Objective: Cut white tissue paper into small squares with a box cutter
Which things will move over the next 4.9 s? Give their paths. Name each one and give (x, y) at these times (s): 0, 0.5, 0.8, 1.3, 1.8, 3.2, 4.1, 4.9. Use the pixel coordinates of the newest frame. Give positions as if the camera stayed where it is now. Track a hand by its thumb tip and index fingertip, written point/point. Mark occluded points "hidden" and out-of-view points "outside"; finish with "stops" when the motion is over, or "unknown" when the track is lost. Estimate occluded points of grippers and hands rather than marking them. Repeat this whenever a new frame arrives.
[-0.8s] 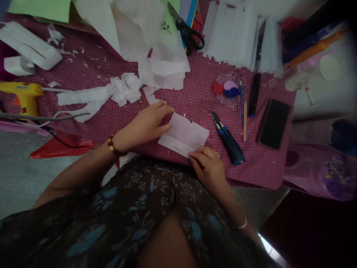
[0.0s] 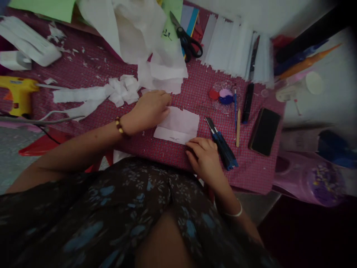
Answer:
blue and black box cutter: (222, 145) (220, 142) (220, 141) (212, 143) (208, 147) (206, 159) (206, 153) (204, 155)
left hand: (167, 109)/(167, 108) (185, 135)/(183, 134) (184, 133)/(183, 135) (183, 137)/(184, 139) (180, 136)/(183, 137) (182, 155)/(195, 136) (190, 135)/(201, 125) (192, 139)/(202, 125)
right hand: (187, 150)/(184, 145) (217, 152)/(224, 138) (220, 150)/(224, 139) (218, 151)/(214, 139) (215, 154)/(210, 142) (213, 168)/(211, 155) (211, 160)/(208, 148) (207, 162)/(205, 149)

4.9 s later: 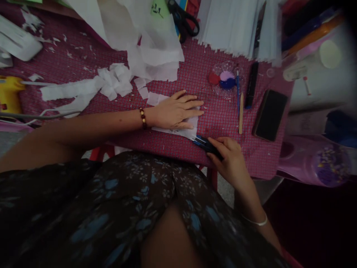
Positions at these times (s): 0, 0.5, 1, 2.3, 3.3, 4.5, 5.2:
blue and black box cutter: (205, 144) (202, 148) (205, 148) (193, 144) (189, 139) (187, 145) (188, 143)
left hand: (192, 129)/(203, 114) (191, 130)/(202, 114) (188, 115)/(195, 106) (175, 123)/(185, 109) (175, 122)/(186, 110) (176, 114)/(184, 110) (162, 121)/(178, 115)
right hand: (209, 151)/(206, 138) (209, 156)/(204, 143) (211, 158)/(209, 145) (199, 151)/(196, 139) (192, 144)/(189, 135) (193, 151)/(192, 144) (193, 149)/(191, 142)

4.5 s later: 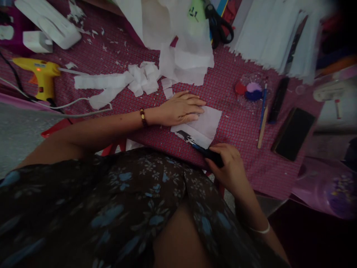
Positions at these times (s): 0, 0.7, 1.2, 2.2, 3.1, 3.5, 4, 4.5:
blue and black box cutter: (202, 150) (203, 149) (205, 148) (201, 146) (218, 161) (232, 147) (229, 142) (237, 137)
white tissue paper strip: hidden hidden hidden (192, 132) (192, 132) (196, 134) (104, 89) (100, 95)
left hand: (198, 119)/(205, 115) (181, 123)/(197, 119) (181, 120)/(198, 118) (180, 120)/(198, 119) (187, 117)/(200, 112) (190, 129)/(185, 128) (106, 85)/(99, 82) (160, 113)/(164, 104)
right hand: (208, 157)/(208, 150) (207, 156)/(208, 148) (209, 156)/(210, 150) (204, 152)/(203, 145) (222, 170)/(224, 164) (232, 157)/(237, 151) (228, 150)/(233, 144) (234, 148)/(241, 144)

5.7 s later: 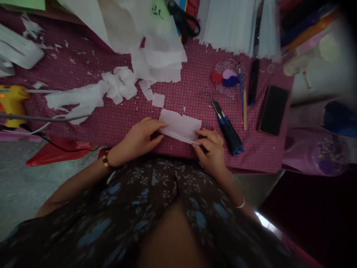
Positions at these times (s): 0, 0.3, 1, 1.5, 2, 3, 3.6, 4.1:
blue and black box cutter: (229, 130) (229, 130) (229, 130) (229, 130) (229, 130) (229, 130) (228, 131) (218, 143)
left hand: (161, 135)/(167, 128) (159, 127)/(162, 120) (160, 126)/(163, 120) (162, 126)/(163, 121) (163, 125)/(165, 120) (159, 142)/(162, 138) (187, 131)/(185, 133) (189, 134)/(185, 136)
right hand: (193, 143)/(193, 146) (195, 138)/(196, 144) (194, 136)/(197, 143) (198, 136)/(198, 128) (185, 156)/(175, 141) (220, 154)/(219, 140) (227, 141)/(232, 123) (224, 150)/(219, 135)

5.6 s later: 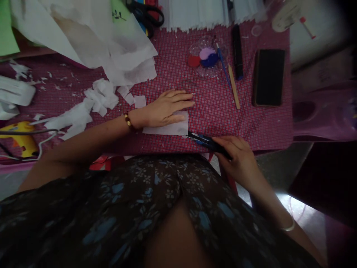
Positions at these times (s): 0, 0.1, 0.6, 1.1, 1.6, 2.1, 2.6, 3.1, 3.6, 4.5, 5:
blue and black box cutter: (208, 143) (207, 143) (198, 135) (197, 146) (196, 138) (189, 142) (195, 144) (205, 142) (195, 140) (182, 136) (177, 136)
left hand: (184, 121)/(194, 107) (180, 124)/(190, 110) (180, 130)/(189, 113) (179, 127)/(190, 113) (181, 125)/(190, 111) (182, 127)/(191, 111) (173, 117)/(181, 101) (164, 122)/(171, 107) (164, 123)/(170, 108) (164, 124)/(171, 108) (165, 124)/(173, 110)
right hand: (216, 151)/(208, 138) (216, 150)/(208, 137) (209, 141)/(199, 130) (209, 153)/(201, 140) (205, 142)/(197, 132) (198, 147)/(189, 136) (207, 150)/(200, 139) (215, 149)/(208, 137) (203, 144)/(195, 134) (190, 140)/(179, 130) (186, 140)/(176, 131)

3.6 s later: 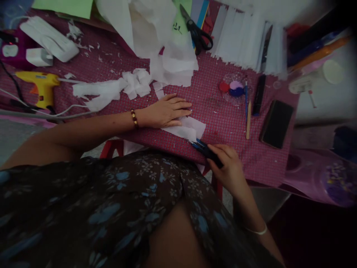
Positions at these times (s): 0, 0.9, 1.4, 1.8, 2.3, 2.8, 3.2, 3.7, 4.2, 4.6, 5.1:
blue and black box cutter: (205, 150) (195, 143) (191, 141) (188, 145) (221, 145) (210, 143) (210, 143) (229, 134) (231, 138) stops
white tissue paper strip: hidden hidden hidden (180, 133) (183, 132) (159, 120) (99, 102) hidden hidden hidden hidden
left hand: (182, 126)/(191, 115) (183, 127)/(191, 115) (184, 127)/(193, 118) (189, 129)/(201, 119) (187, 128)/(189, 120) (154, 113)/(156, 112) (92, 89)/(83, 69) (169, 120)/(171, 118) (176, 126)/(176, 127) (170, 124)/(171, 125) (172, 120)/(164, 126)
right hand: (209, 158)/(206, 145) (199, 149)/(193, 137) (196, 148)/(190, 136) (193, 152)/(187, 140) (220, 156)/(225, 143) (213, 152)/(214, 140) (212, 152)/(213, 140) (228, 145)/(233, 135) (183, 142)/(184, 125) (197, 135)/(193, 136) (193, 138)/(198, 131)

